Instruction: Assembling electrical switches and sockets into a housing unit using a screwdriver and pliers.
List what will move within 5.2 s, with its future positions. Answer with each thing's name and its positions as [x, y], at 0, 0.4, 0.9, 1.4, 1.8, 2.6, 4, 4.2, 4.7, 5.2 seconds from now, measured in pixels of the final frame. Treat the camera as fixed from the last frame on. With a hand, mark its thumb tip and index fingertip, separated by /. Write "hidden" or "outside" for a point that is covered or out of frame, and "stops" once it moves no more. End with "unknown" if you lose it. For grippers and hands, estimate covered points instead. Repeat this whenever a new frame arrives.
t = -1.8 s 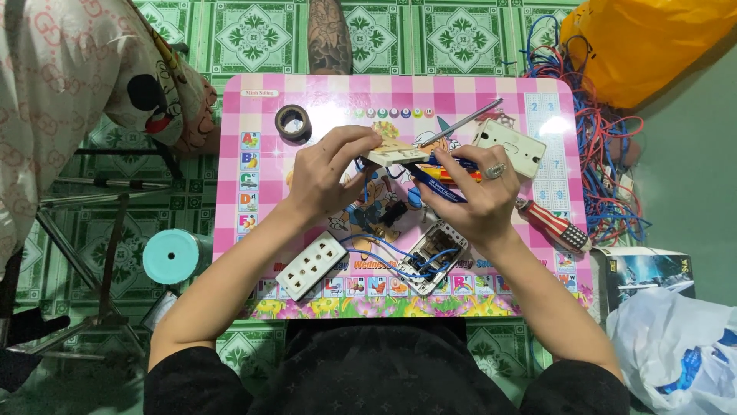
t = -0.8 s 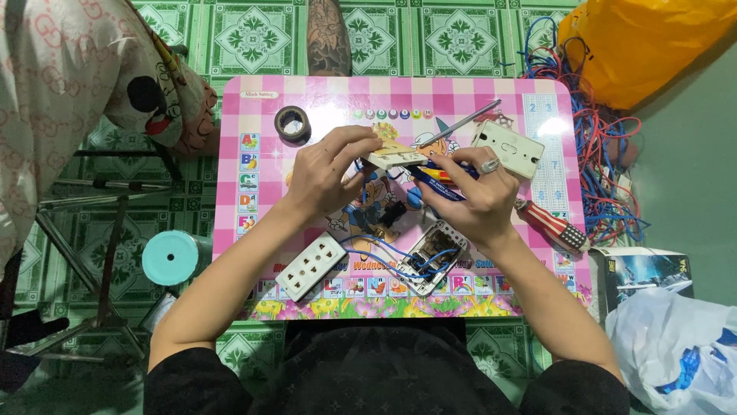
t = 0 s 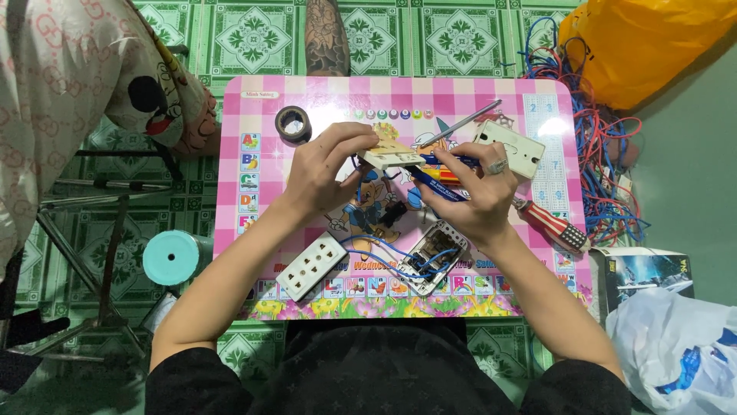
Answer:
cream switch faceplate with blue wires: [393, 156] [394, 156] [389, 158] [385, 154] [387, 156] [387, 152] [370, 141] [367, 136] [386, 150] [391, 151]
left hand: [375, 155]/[380, 136] [376, 157]/[381, 139] [370, 152]/[378, 137] [363, 143]/[372, 129] [371, 150]/[376, 133] [371, 154]/[373, 132] [369, 149]/[367, 119] [369, 145]/[364, 115] [374, 153]/[372, 129] [373, 153]/[376, 132]

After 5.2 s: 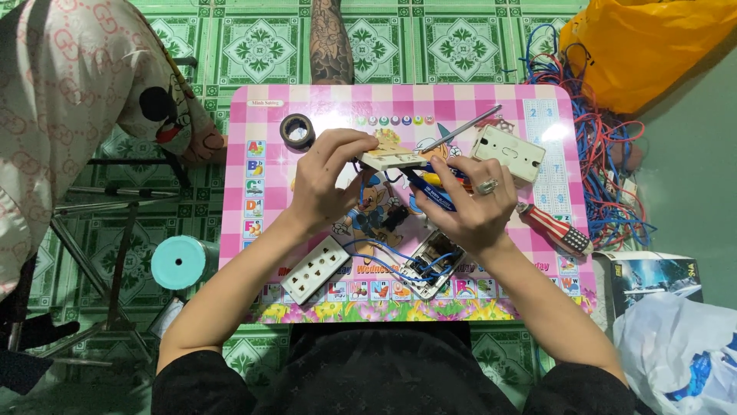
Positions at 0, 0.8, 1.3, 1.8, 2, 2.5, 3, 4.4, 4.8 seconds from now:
cream switch faceplate with blue wires: [391, 158] [385, 161] [372, 177] [377, 185] stops
left hand: [374, 160]/[376, 140] [372, 160]/[377, 140] [364, 181]/[363, 149] [378, 201]/[379, 153] [376, 198]/[383, 152] [374, 203]/[384, 154] [34, 86]/[110, 65] [389, 183]/[390, 170] [389, 174]/[389, 161]
right hand: [412, 183]/[432, 157] [415, 188]/[422, 169] [433, 189]/[434, 172] [428, 193]/[431, 176] [424, 199]/[425, 181] [429, 197]/[431, 177] [437, 192]/[429, 174] [416, 199]/[422, 163] [422, 193]/[426, 158]

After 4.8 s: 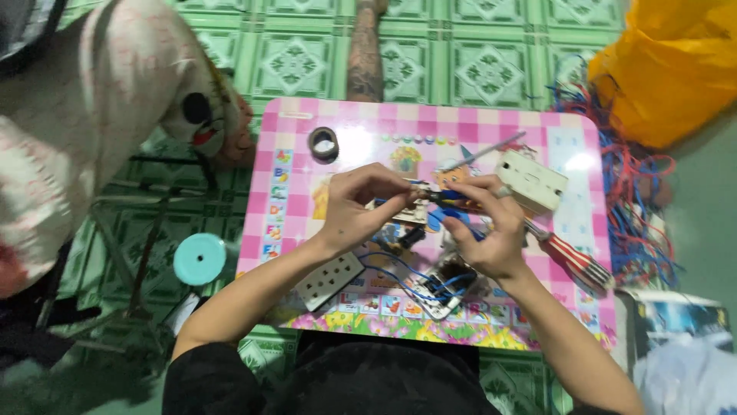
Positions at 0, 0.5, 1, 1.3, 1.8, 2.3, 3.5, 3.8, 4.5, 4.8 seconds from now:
blue-handled pliers: [454, 207] [446, 226] [439, 240] stops
small green-handled screwdriver: [472, 242] [472, 242] [472, 242] [472, 242] [472, 242] [472, 241] [459, 201] [451, 210] hidden hidden
left hand: [410, 193]/[412, 181] [393, 164]/[400, 155] [386, 164]/[398, 158] [385, 164]/[397, 158] [390, 168]/[395, 161] [398, 176]/[402, 162] [404, 188]/[413, 177] [409, 200]/[418, 187] [413, 216]/[421, 177] [417, 218]/[421, 174]
right hand: [441, 215]/[447, 181] [449, 241]/[443, 211] [477, 199]/[472, 196] [463, 209]/[465, 196] [536, 244]/[549, 230] [475, 253]/[475, 239] [464, 209]/[483, 207] [444, 216]/[445, 208] [438, 232]/[422, 204] [442, 229]/[427, 208]

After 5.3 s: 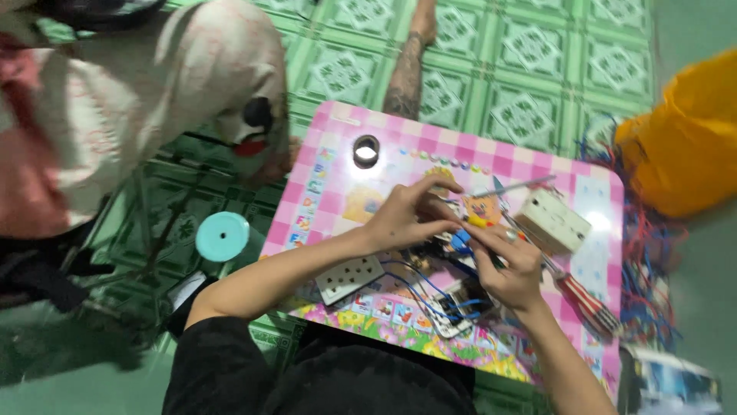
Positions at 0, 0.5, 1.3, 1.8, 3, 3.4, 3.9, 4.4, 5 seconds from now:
left hand: [454, 227]/[459, 192] [440, 228]/[443, 229] [445, 225]/[447, 224] [454, 240]/[457, 232] [451, 227]/[457, 220] [454, 228]/[460, 198] [454, 229]/[455, 193] [455, 228]/[456, 191] [406, 239]/[432, 192]
right hand: [472, 240]/[464, 228] [487, 237]/[475, 233] [451, 252]/[455, 246] [458, 241]/[460, 240] [476, 236]/[463, 227] [471, 238]/[461, 229] [470, 239]/[461, 228] [474, 236]/[464, 227] [476, 235]/[464, 222]

